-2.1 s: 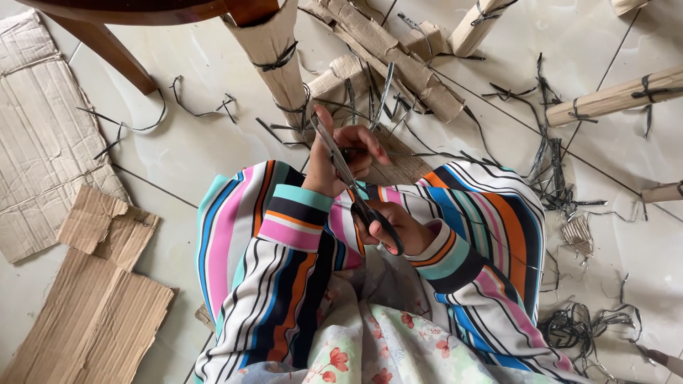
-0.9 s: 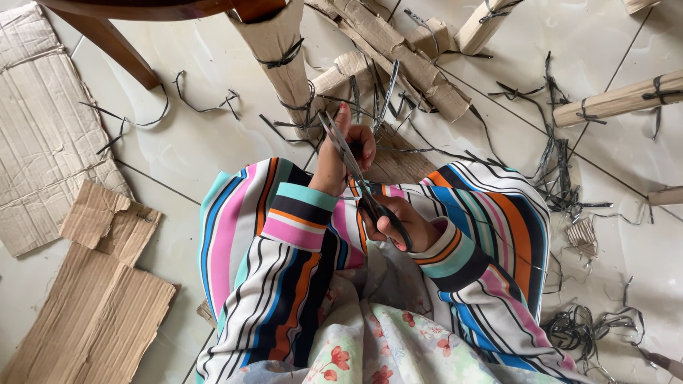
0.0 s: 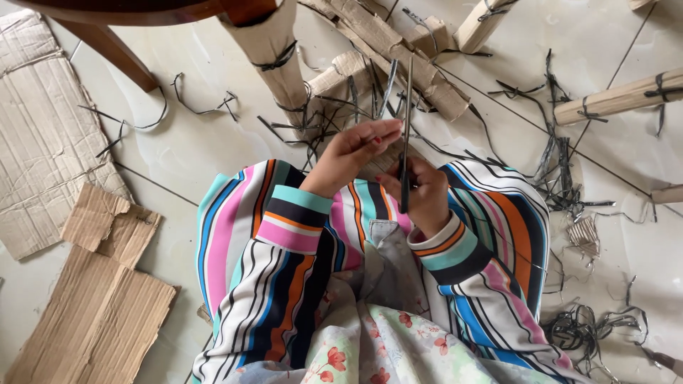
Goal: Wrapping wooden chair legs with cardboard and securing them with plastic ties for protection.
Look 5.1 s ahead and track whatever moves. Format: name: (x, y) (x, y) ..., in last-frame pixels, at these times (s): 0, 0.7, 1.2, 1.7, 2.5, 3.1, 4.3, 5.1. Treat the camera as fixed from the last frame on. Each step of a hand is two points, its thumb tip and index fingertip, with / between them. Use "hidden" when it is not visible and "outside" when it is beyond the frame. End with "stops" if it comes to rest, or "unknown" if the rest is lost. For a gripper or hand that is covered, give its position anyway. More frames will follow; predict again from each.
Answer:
black-handled scissors: (406, 155) (356, 197) (382, 166) (369, 173) (343, 208) (366, 182) (352, 195) (385, 176)
black plastic tie: hidden (385, 114) (350, 142) (337, 181) (364, 171) (358, 154) (344, 155) (329, 155)
left hand: (377, 142)/(396, 121) (359, 125)/(365, 101) (358, 130)/(360, 114) (352, 120)/(364, 113) (370, 172)/(373, 162) (362, 132)/(350, 110) (345, 111)/(351, 107) (333, 103)/(344, 100)
right hand: (380, 175)/(393, 173) (355, 243)/(357, 230) (368, 212)/(371, 199) (361, 214)/(367, 207) (350, 251)/(365, 230) (359, 221)/(372, 209) (355, 224)/(354, 216) (396, 224)/(394, 216)

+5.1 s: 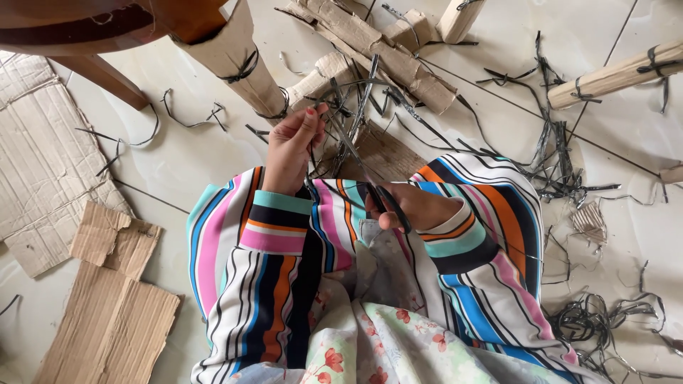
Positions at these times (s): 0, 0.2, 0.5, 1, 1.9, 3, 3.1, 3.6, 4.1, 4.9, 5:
black plastic tie: (313, 160) (312, 165) (316, 171) (319, 172) (318, 184) (325, 202) (325, 202) (326, 203) (323, 195) (322, 182) (322, 182)
left hand: (310, 109)/(323, 104) (321, 114)/(317, 94) (333, 125)/(323, 97) (331, 121)/(336, 105) (330, 120)/(338, 105) (344, 126)/(346, 110) (345, 126)/(348, 110) (348, 129)/(350, 115) (335, 121)/(346, 106) (328, 121)/(349, 110) (330, 123)/(353, 120)
right hand: (381, 225)/(382, 216) (375, 218)/(383, 213) (372, 209)/(382, 206) (365, 200)/(376, 203) (362, 193)/(378, 204) (360, 205)/(377, 206) (359, 206)/(377, 206) (360, 206)/(382, 207) (362, 202)/(382, 207) (369, 201)/(390, 212) (386, 210)/(393, 216)

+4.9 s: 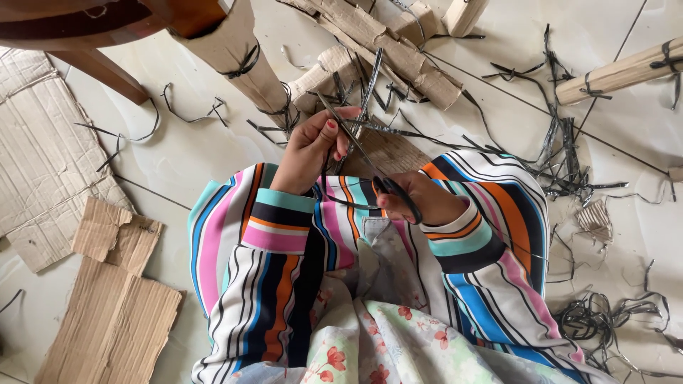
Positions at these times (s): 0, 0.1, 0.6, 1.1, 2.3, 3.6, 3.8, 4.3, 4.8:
black-handled scissors: (374, 167) (375, 170) (380, 173) (382, 174) (380, 131) stops
black plastic tie: (324, 179) (325, 179) (326, 197) (328, 198) (369, 138) (397, 139) (381, 118) (300, 137) (283, 122)
left hand: (332, 117)/(353, 106) (334, 120)/(357, 117) (356, 135)/(352, 163) (362, 141)/(361, 167) (351, 132)/(364, 109) (350, 188)/(353, 173) (365, 179)/(369, 171) (289, 143)/(284, 136) (284, 112)/(253, 96)
right hand: (373, 199)/(393, 210) (390, 208)/(396, 214) (417, 200)/(388, 215) (420, 198)/(397, 218) (368, 175)/(358, 164) (405, 142)/(399, 140) (396, 127)/(392, 122) (309, 150)/(307, 128) (286, 118)/(292, 135)

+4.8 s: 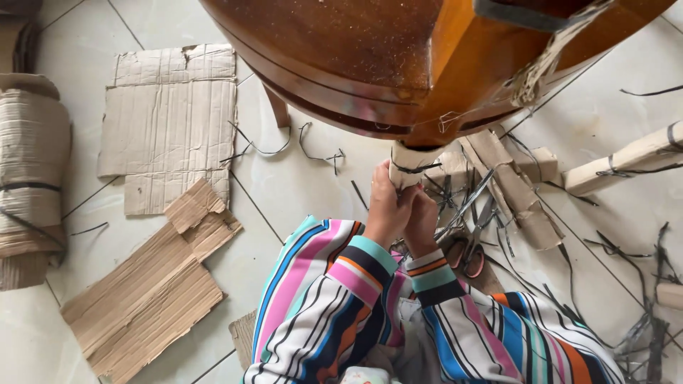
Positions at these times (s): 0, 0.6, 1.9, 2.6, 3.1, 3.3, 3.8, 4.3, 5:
black plastic tie: (406, 192) hidden hidden hidden (450, 202) (449, 207) (438, 215) (459, 233) (452, 221)
round-seat wooden chair: (395, 59) (395, 59) (351, 56) (373, 95) (443, 94) (439, 80) (437, 80) (396, 103) (397, 115)
left hand: (417, 188)/(396, 161) (393, 196)/(373, 175) (449, 202)/(450, 170) (444, 228)/(444, 206) (460, 267)/(409, 226) (448, 253)/(410, 216) (398, 214)/(364, 193) (429, 241)/(386, 202) (433, 257)/(425, 224)
right hand: (408, 188)/(403, 202) (375, 211)/(379, 207) (470, 115)/(484, 114) (453, 204)/(479, 192) (447, 203)/(476, 192) (446, 210)/(479, 196) (431, 219)/(462, 208) (457, 247)/(469, 224) (461, 233)/(462, 223)

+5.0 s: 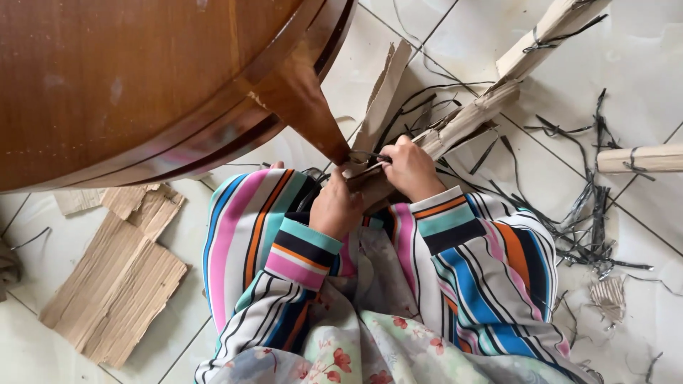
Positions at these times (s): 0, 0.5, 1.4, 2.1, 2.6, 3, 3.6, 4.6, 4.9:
black plastic tie: (374, 158) (376, 141) (398, 201) (386, 191) (385, 153) hidden hidden (347, 152) (358, 138)
folded cardboard piece: (390, 174) (386, 152) (373, 200) (341, 219) (293, 151) (341, 159) (318, 141) (325, 126) (329, 116)
left hand: (358, 199)/(344, 169) (358, 174)/(355, 164) (332, 241)/(320, 219) (276, 255)/(304, 236) (236, 139)/(261, 151) (254, 144)/(284, 160) (239, 129)/(274, 137) (274, 120)/(281, 101) (276, 123)/(283, 107)
right hand: (385, 168)/(384, 157) (385, 146)/(376, 131) (392, 200)/(386, 184) (368, 197)/(376, 175) (385, 169)/(399, 161) (333, 156)/(363, 135) (328, 144)/(338, 143) (321, 166)/(330, 155) (327, 143)/(351, 142)

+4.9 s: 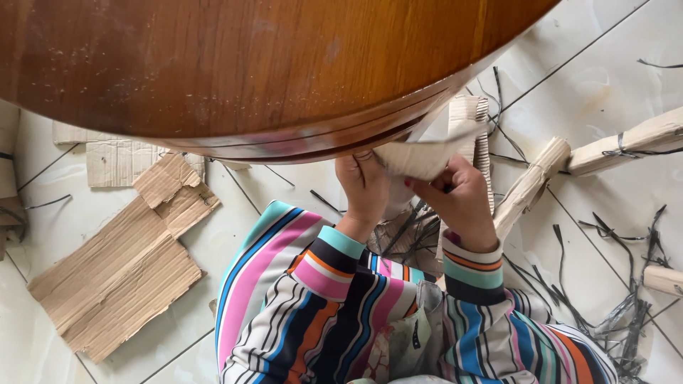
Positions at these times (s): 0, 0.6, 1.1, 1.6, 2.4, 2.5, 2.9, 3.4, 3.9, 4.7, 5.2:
black plastic tie: (440, 186) (424, 168) (462, 143) (467, 160) (488, 134) (481, 134) (467, 142) (458, 149) (455, 167) (429, 156) (425, 167)
folded cardboard piece: (418, 157) (402, 152) (397, 156) (397, 156) (402, 155) (402, 156) (402, 155) (413, 146) (394, 160) (396, 152) (396, 152)
left hand: (362, 148)/(374, 135) (380, 152)/(366, 125) (407, 156)/(387, 165) (419, 158)/(385, 158) (418, 160)/(384, 168) (418, 159)/(384, 167) (420, 157)/(386, 166) (417, 162)/(385, 161) (374, 133)/(365, 124) (358, 172)/(370, 165) (406, 163)/(400, 160)
right hand: (406, 182)/(431, 187) (406, 157)/(436, 149) (475, 155)/(466, 144) (458, 167)/(465, 143) (494, 156)/(501, 143) (489, 155)/(495, 144) (492, 156)/(483, 148) (458, 152)/(454, 129) (462, 148)/(442, 129) (434, 156)/(428, 154) (424, 178)/(430, 180)

